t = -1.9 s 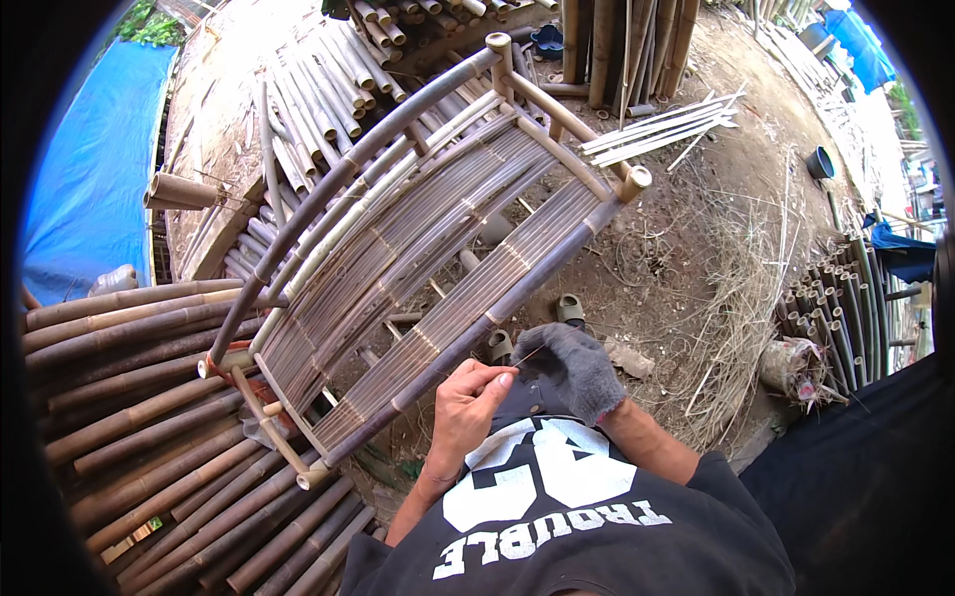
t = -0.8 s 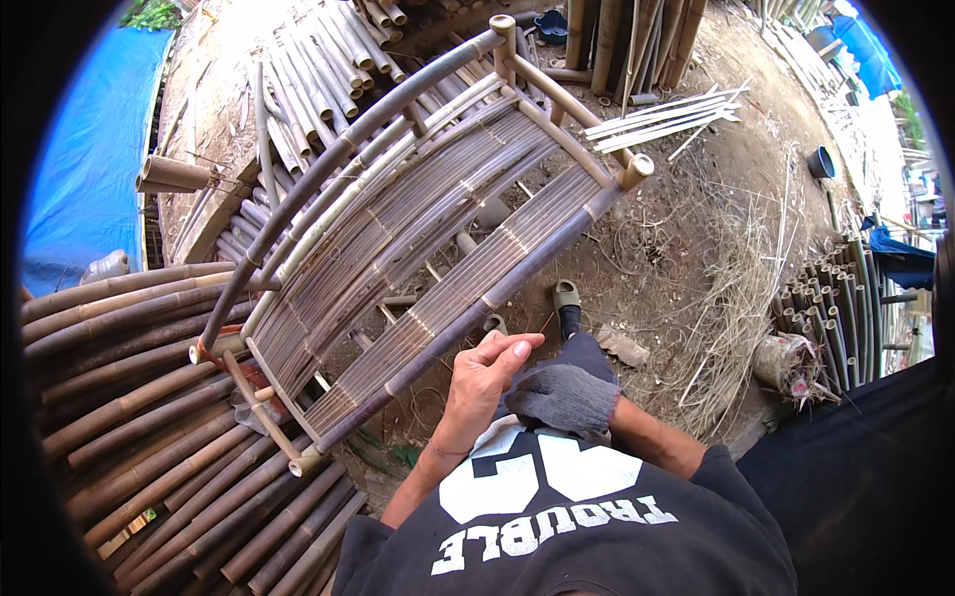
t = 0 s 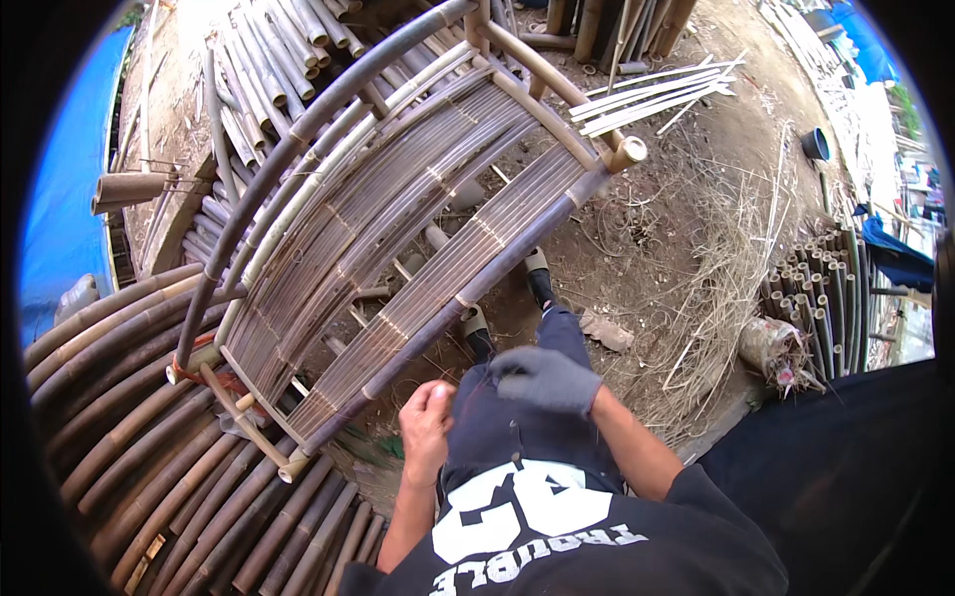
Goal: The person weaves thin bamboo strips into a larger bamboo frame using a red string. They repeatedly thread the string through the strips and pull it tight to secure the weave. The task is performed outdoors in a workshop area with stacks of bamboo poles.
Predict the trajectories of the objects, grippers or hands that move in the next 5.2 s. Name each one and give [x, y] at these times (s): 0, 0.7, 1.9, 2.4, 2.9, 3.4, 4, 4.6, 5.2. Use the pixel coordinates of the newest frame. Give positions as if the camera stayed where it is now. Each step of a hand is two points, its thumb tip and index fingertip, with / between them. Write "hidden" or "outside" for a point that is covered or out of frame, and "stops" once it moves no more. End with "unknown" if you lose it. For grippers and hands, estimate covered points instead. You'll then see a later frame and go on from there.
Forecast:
thin red string: [452, 384] [526, 225] [543, 229] [545, 223] [528, 216] stops
left hand: [439, 388]/[448, 392] [475, 398]/[480, 406] [538, 233]/[533, 236] [544, 230]/[546, 228] [523, 217]/[522, 214] [529, 221]/[528, 221] [521, 216]/[519, 219] [529, 220]/[529, 220] [527, 220]/[527, 220]
right hand: [516, 372]/[512, 357] [512, 215]/[522, 222] [556, 229]/[552, 222] [552, 232]/[553, 230] [532, 221]/[530, 210] [544, 213]/[540, 201] stops

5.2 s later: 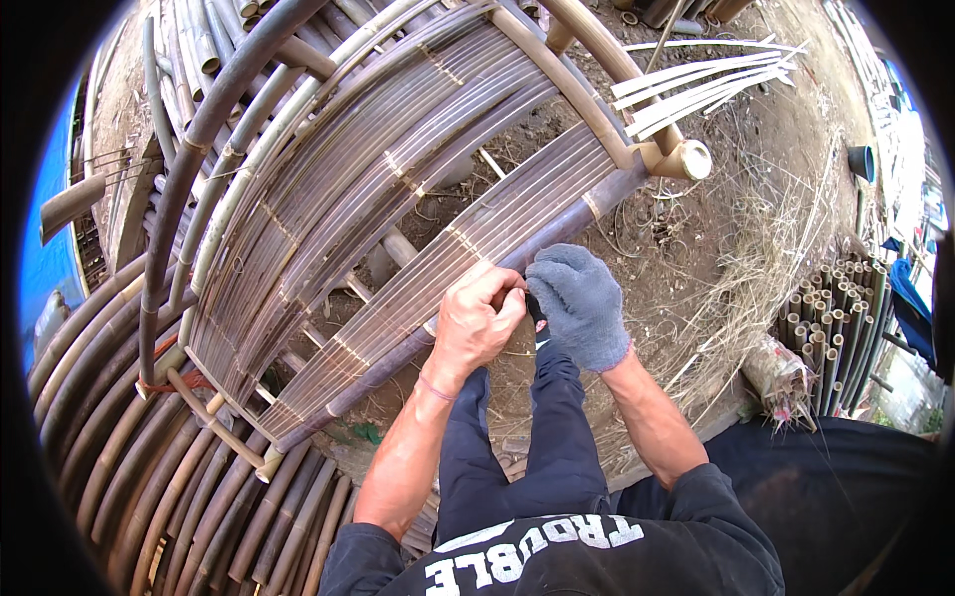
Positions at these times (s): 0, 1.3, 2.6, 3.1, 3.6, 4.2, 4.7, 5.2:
thin red string: [527, 286] [612, 256] [505, 195] [497, 189] [555, 203] [616, 282] [520, 197] [512, 150]
left hand: [514, 291]/[515, 287] [482, 217]/[489, 206] [483, 183]/[481, 177] [487, 191]/[489, 196] [483, 180]/[483, 176] [500, 197]/[495, 208] [506, 202]/[496, 189] [504, 200]/[503, 199]
right hand: [538, 285]/[535, 268] [688, 330]/[682, 337] [515, 159]/[519, 159] [502, 180]/[496, 167] [702, 315]/[709, 313] [741, 360]/[756, 354] [523, 200]/[537, 192] [531, 119]/[516, 134]

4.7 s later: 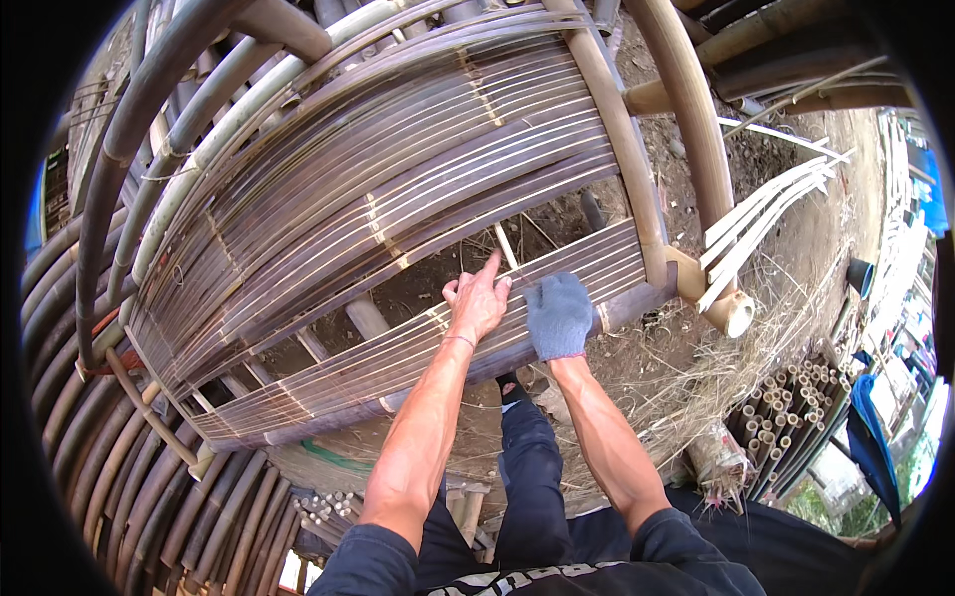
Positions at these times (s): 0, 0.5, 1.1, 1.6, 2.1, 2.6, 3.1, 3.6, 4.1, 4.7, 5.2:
thin red string: [525, 286] [545, 266] [534, 299] [548, 293] hidden hidden hidden [524, 278] [505, 276] [563, 325] [600, 356]
long thin bamboo slat: [358, 288] [358, 288] [358, 288] [358, 288] [309, 330] [364, 332] [377, 317] stops
left hand: [506, 283]/[497, 259] [504, 280]/[501, 274] [506, 282]/[502, 273] [434, 287]/[420, 268] [371, 306]/[352, 302] [388, 341]/[374, 334] [439, 353]/[422, 308] [430, 251]/[439, 241] [496, 243]/[491, 235] [492, 256]/[497, 250] [502, 264]/[491, 269]
right hand: [529, 293]/[546, 285] [586, 231]/[558, 243] [536, 329]/[543, 329] [569, 309]/[577, 317] [570, 198]/[589, 177] [604, 220]/[606, 204] [591, 288]/[592, 278] [682, 323]/[675, 309] [510, 237]/[510, 232] [621, 402]/[622, 390] [726, 501]/[736, 502]

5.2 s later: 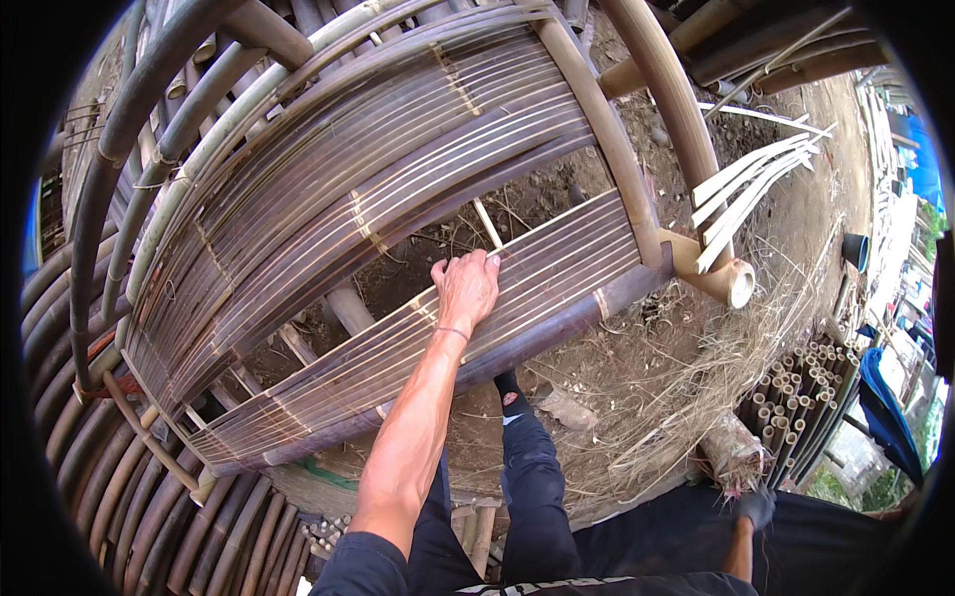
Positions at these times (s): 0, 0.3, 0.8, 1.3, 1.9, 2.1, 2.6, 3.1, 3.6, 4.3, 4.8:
thin red string: [604, 355] [539, 280] [524, 258] [520, 270] [545, 274] [583, 292] hidden hidden hidden hidden hidden
thin red string: hidden hidden hidden hidden hidden hidden [350, 388] [321, 429] [346, 343] [364, 402] [477, 385]
left hand: [496, 258]/[486, 265] [497, 268]/[485, 257] [517, 293]/[496, 257] [517, 290]/[496, 255] [521, 288]/[494, 245] [482, 283]/[452, 248] [316, 429]/[310, 411] [284, 384]/[291, 377] [325, 335]/[333, 319] [292, 350]/[301, 338] [325, 362]/[330, 355]
right hand: [747, 491]/[757, 491] [572, 322]/[589, 298] [536, 261]/[538, 264] [530, 291]/[542, 299] [565, 300]/[568, 311] [666, 322]/[652, 332] [364, 407]/[381, 398] [362, 475]/[369, 462] [347, 328]/[352, 322] [522, 503]/[514, 514] [600, 536]/[617, 530]

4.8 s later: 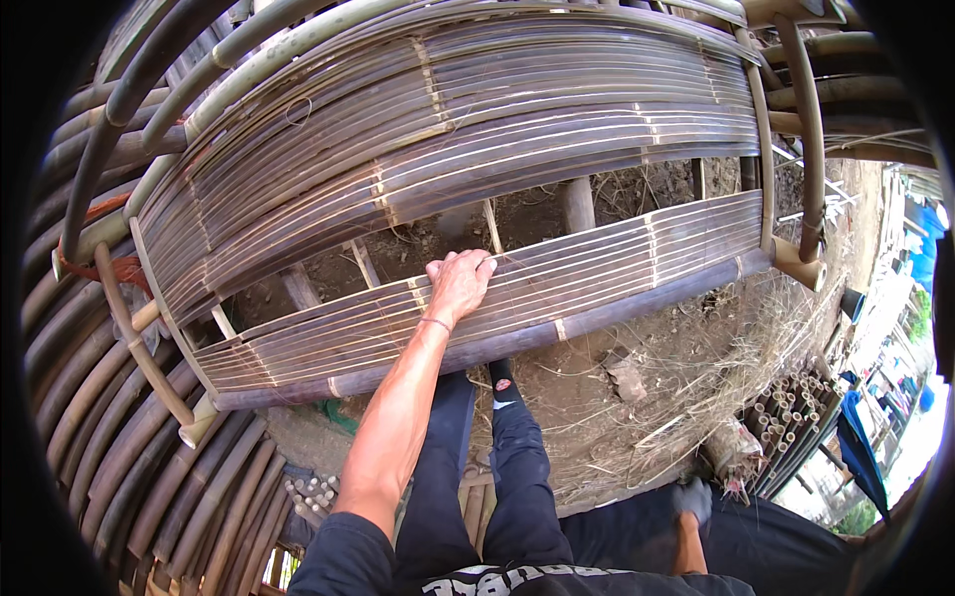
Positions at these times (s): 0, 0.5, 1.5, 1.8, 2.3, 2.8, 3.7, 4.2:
thin red string: [575, 335] [512, 269] [503, 313] [539, 295] [584, 333] hidden hidden hidden
thin red string: hidden hidden hidden hidden hidden [443, 378] [395, 277] [428, 367]
left hand: [491, 263]/[487, 260] [497, 267]/[489, 246] [497, 266]/[494, 255] [498, 265]/[495, 254] [408, 327]/[390, 332] [422, 358]/[429, 359] [376, 270]/[379, 249] [380, 377]/[378, 375]
right hand: [682, 487]/[694, 482] [516, 276]/[530, 270] [517, 359]/[518, 358] [569, 334]/[574, 347] [660, 379]/[649, 385] [455, 399]/[471, 357] [423, 256]/[432, 257] [492, 336]/[491, 324]

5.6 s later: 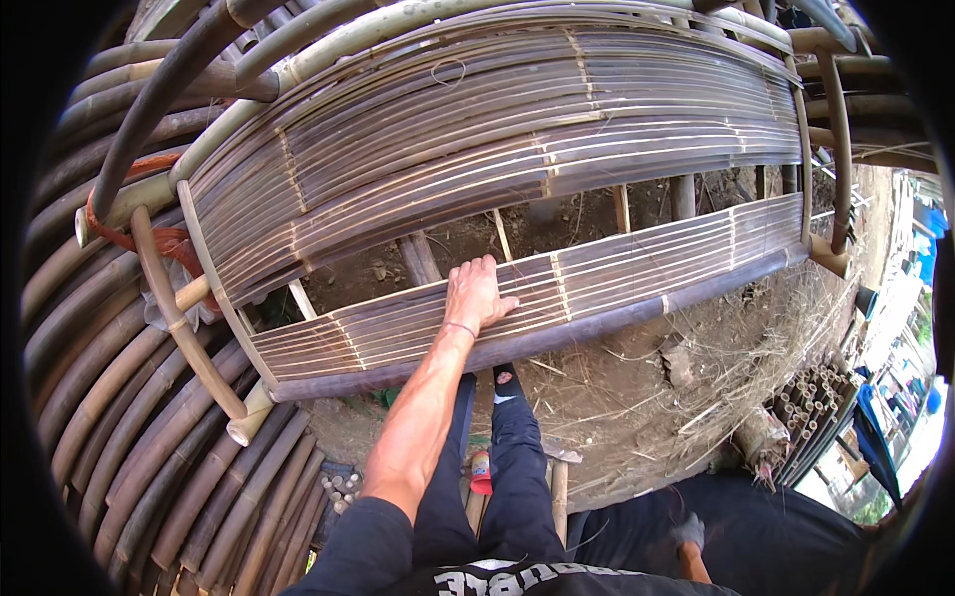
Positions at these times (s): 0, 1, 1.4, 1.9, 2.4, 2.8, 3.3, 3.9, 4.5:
thin red string: [585, 380] [531, 272] [533, 289] [540, 297] [563, 305] [603, 339] hidden hidden hidden
thin red string: hidden hidden hidden hidden hidden [357, 351] [353, 380] [367, 460] [340, 294]
left hand: [516, 305]/[488, 261] [514, 304]/[497, 257] [514, 302]/[501, 255] [517, 305]/[505, 259] [385, 329]/[360, 332] [388, 364]/[390, 367] [377, 419]/[381, 415] [356, 431]/[346, 408] [302, 299]/[310, 294]
right hand: [677, 524]/[690, 514] [553, 267]/[547, 273] [547, 308]/[559, 320] [556, 335]/[560, 339] [590, 353]/[586, 367] [661, 426]/[652, 434] [370, 410]/[419, 391] [378, 479]/[383, 468] [392, 266]/[400, 270]

